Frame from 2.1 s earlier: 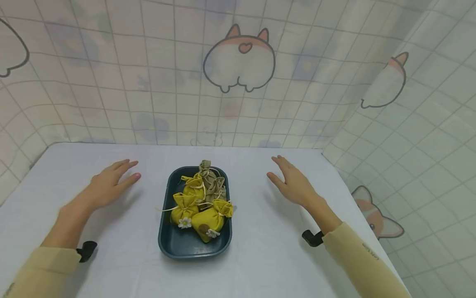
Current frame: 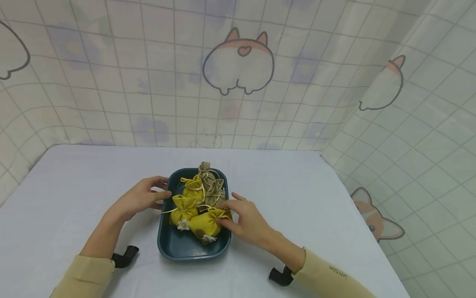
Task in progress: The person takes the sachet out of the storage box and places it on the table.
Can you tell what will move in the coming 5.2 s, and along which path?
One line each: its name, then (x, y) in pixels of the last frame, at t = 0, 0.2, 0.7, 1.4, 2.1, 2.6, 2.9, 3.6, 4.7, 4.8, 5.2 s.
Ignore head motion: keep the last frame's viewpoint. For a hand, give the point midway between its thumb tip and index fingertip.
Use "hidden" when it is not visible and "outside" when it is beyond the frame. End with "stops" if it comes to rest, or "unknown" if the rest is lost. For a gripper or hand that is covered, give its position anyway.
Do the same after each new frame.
yellow sachet with white flower: (207, 224) (212, 223) (221, 207) (244, 185) (262, 172) stops
right hand: (216, 213) (216, 212) (229, 196) (251, 175) (266, 162) (267, 161) (266, 162) (265, 163) (266, 160) (265, 159) (236, 175)

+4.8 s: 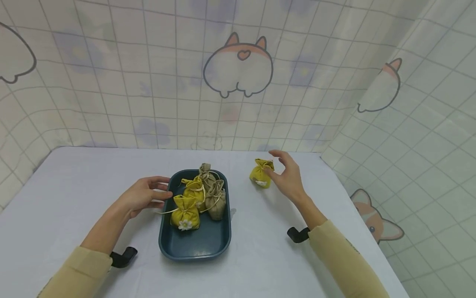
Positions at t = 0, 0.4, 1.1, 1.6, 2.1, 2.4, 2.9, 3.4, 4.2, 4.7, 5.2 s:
tan drawstring sachet: (216, 203) (216, 203) (216, 203) (215, 204) (214, 204) (214, 205) (214, 206) (214, 207) (219, 193) (241, 181) (261, 181)
right hand: (265, 160) (236, 176) (222, 188) (217, 190) (216, 191) (216, 192) (215, 193) (215, 194) (225, 180) (247, 169) (265, 169)

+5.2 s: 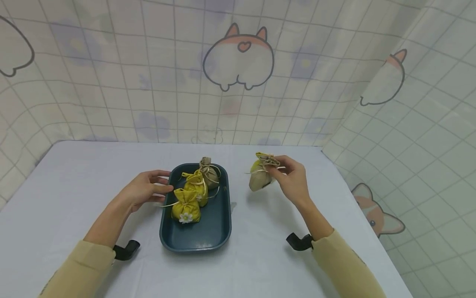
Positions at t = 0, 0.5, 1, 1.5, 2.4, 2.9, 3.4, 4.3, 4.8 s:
tan drawstring sachet: (261, 176) (274, 180) (276, 182) (275, 183) (280, 180) stops
right hand: (266, 164) (278, 169) (280, 172) (280, 172) (274, 160) (248, 165) (218, 184) (198, 193) (193, 198)

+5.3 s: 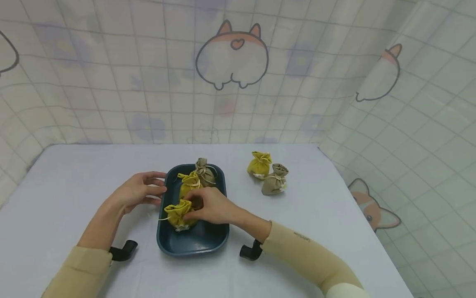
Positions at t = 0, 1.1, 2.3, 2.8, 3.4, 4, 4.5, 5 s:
yellow sachet with white flower: (180, 216) (183, 214) (216, 191) (238, 188) (254, 185) stops
right hand: (186, 209) (186, 203) (221, 180) (242, 177) (258, 174) (261, 176) (259, 177) (259, 172)

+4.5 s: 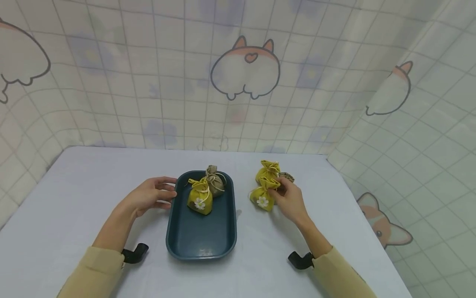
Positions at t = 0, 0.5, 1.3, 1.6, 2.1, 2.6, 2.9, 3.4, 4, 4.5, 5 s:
yellow sachet with white flower: (200, 197) (200, 197) (200, 197) (200, 197) (200, 197) (200, 198) (199, 199) (199, 201) (200, 201) (206, 196) (221, 192)
right hand: (268, 185) (268, 180) (231, 179) (220, 184) (207, 186) (200, 187) (198, 189) (198, 191) (202, 188) (208, 184) (224, 179)

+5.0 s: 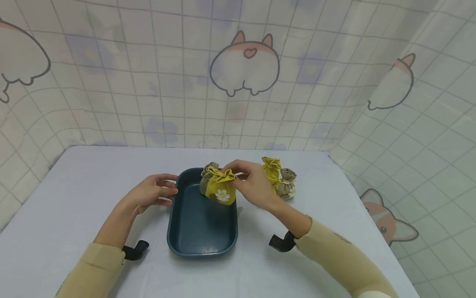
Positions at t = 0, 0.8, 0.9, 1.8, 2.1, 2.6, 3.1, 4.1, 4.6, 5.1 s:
yellow sachet with white flower: (220, 188) (255, 190) (258, 192) (289, 202) (287, 203) (288, 202) (290, 198) stops
right hand: (224, 175) (257, 178) (261, 180) (291, 192) (288, 193) (288, 188) (283, 182) (240, 181) (226, 176) (217, 172)

